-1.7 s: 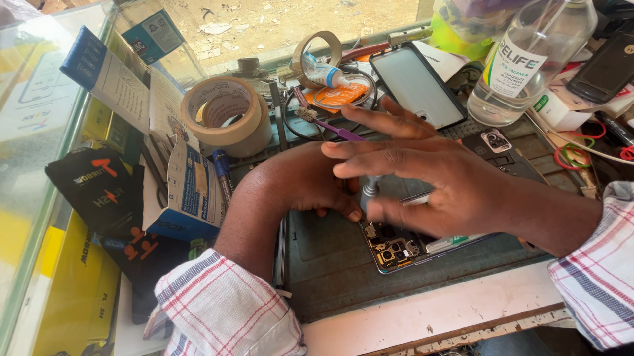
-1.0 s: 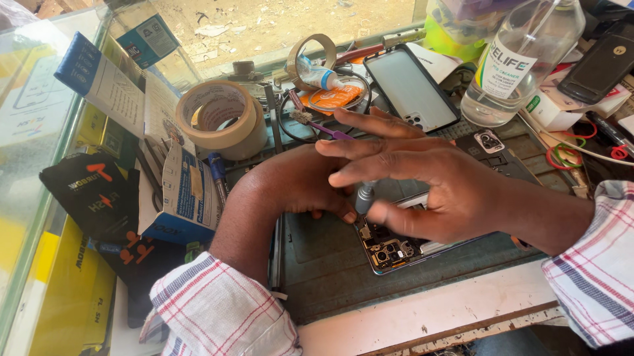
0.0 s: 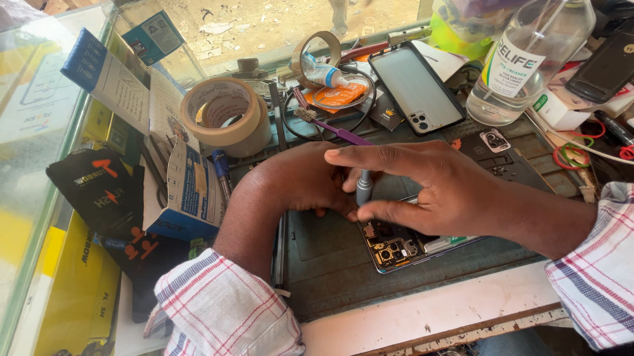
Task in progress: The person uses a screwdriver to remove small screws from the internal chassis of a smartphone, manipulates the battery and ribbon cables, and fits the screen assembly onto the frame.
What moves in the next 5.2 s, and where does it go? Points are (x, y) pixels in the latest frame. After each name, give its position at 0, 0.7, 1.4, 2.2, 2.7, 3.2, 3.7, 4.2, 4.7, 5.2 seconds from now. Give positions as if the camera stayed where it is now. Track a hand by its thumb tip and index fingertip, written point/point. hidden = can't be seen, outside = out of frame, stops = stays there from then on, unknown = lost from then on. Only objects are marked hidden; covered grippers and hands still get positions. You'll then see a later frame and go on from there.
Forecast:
gray precision screwdriver: (364, 189) (499, 127) (495, 119) (406, 182) (402, 187) (388, 171) stops
smartphone with back cover removed: (418, 240) (436, 224) (431, 225) (430, 231) (430, 231) (430, 231) (434, 232) (427, 233) (424, 235) (421, 171)
left hand: (351, 217)/(345, 198) (354, 220)/(347, 193) (353, 223)/(344, 196) (371, 223)/(350, 182) (374, 211)/(349, 170) (368, 197)/(356, 180) (369, 186)/(362, 163) (366, 195)/(364, 165) (361, 193)/(359, 166) (352, 132)/(353, 165)
right hand: (364, 219)/(329, 154) (490, 153)/(472, 135) (491, 138)/(507, 138) (416, 197)/(405, 168) (402, 198)/(394, 177) (453, 230)/(438, 195) (482, 265)/(432, 196) (473, 271)/(448, 211) (474, 257)/(431, 201) (453, 207)/(458, 144)

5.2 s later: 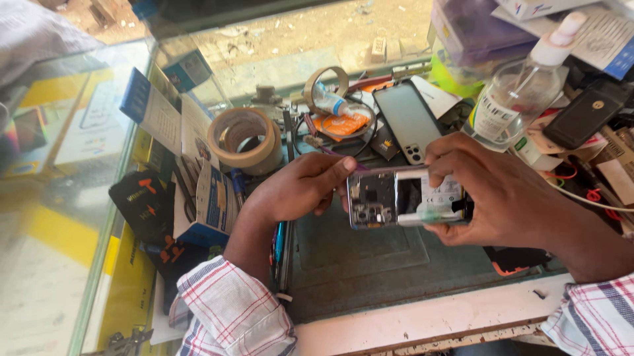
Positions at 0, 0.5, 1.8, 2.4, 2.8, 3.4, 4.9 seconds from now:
smartphone with back cover removed: (408, 198) (413, 165) (381, 176) (375, 177) (390, 184) (402, 179) (409, 154)
left hand: (351, 162)/(352, 187) (354, 173)/(360, 178) (335, 161)/(334, 167) (332, 157)/(334, 162) (350, 148)/(357, 135) (364, 158)/(362, 147) (351, 154)/(364, 157)
right hand: (435, 229)/(438, 178) (431, 202)/(446, 142) (453, 168)/(426, 160) (441, 185)/(417, 161) (422, 242)/(396, 149) (452, 227)/(407, 200) (448, 164)/(418, 142)

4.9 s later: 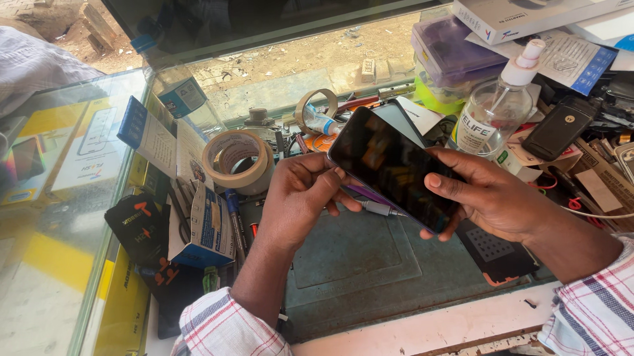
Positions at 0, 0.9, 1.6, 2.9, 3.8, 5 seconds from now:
smartphone with back cover removed: (396, 170) (391, 168) (392, 170) (369, 189) (383, 262) (367, 260)
left hand: (341, 171)/(354, 173) (358, 186)/(370, 184) (354, 180)/(360, 190) (356, 190)/(356, 183) (341, 181)/(336, 175) (99, 233)/(74, 193)
right hand: (434, 179)/(405, 158) (424, 183)/(398, 161) (421, 188)/(396, 164) (433, 185)/(414, 175) (415, 272)/(419, 247) (406, 267)/(401, 242)

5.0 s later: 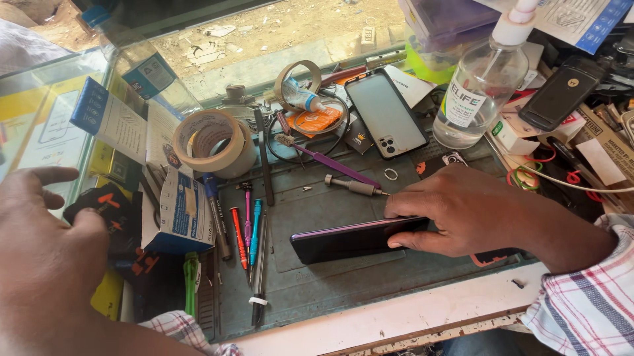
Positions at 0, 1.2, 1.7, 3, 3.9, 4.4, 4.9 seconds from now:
smartphone with back cover removed: (359, 240) (347, 233) (350, 240) (393, 255) (373, 247) (375, 246) (361, 247)
black plastic card with orange print: (117, 229) (359, 180) (361, 191) (360, 197) (364, 188) (372, 175) (402, 142)
left hand: (84, 217)/(55, 176) (311, 152)/(314, 107) (315, 165)/(328, 122) (381, 246)/(378, 244) (368, 237)/(306, 216) (353, 272)/(351, 215) (334, 268)/(330, 234)
right hand: (397, 247)/(394, 222) (407, 230)/(396, 208) (404, 197)/(397, 195) (398, 234)/(404, 219) (391, 219)/(379, 199) (399, 204)/(395, 181) (425, 203)/(412, 177)

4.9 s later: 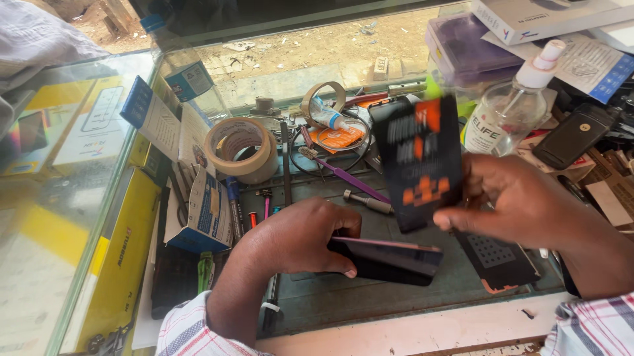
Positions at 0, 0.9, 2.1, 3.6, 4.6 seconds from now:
smartphone with back cover removed: (376, 260) (376, 261) (377, 261) (361, 257) (381, 218)
black plastic card with orange print: (420, 163) (412, 188) (411, 197) (352, 303) (403, 164)
left hand: (349, 279)/(347, 246) (347, 279)/(368, 243) (350, 277)/(369, 246) (351, 277)/(364, 255) (382, 210)/(368, 192)
right hand: (441, 222)/(430, 197) (446, 232)/(429, 220) (437, 247)/(431, 225) (411, 263)/(389, 243) (416, 215)/(413, 197)

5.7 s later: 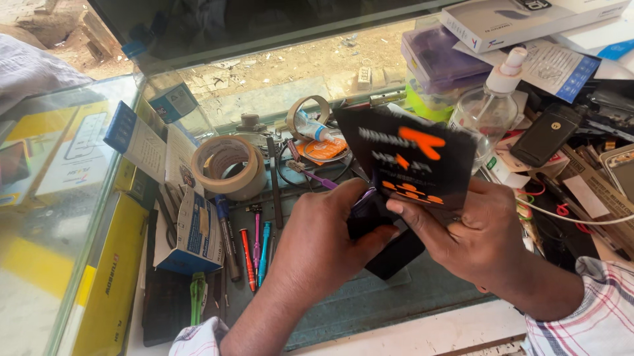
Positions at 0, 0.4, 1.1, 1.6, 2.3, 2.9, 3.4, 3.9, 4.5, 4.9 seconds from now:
smartphone with back cover removed: (388, 237) (396, 247) (352, 236) (351, 242) (387, 244) (404, 238) (406, 243) (418, 265) (414, 277) (419, 279)
black plastic card with orange print: (408, 161) (373, 197) (423, 115) (411, 120) (345, 220) (388, 143) (385, 171) (394, 204) (414, 214) (430, 213)
left hand: (390, 236)/(368, 213) (376, 231)/(378, 195) (357, 201)/(347, 186) (369, 204)/(360, 190) (415, 250)/(385, 213) (436, 284)/(377, 196) (409, 280)/(375, 228) (403, 314)/(388, 244) (404, 319)/(384, 262) (405, 318)/(390, 271)
right hand: (395, 207)/(397, 187) (403, 198)/(391, 178) (399, 200)/(395, 202) (402, 196)/(398, 190) (422, 217)/(388, 192) (413, 204)/(416, 190) (416, 208)/(418, 199) (427, 233)/(427, 223) (444, 249)/(437, 228) (449, 249)/(442, 226)

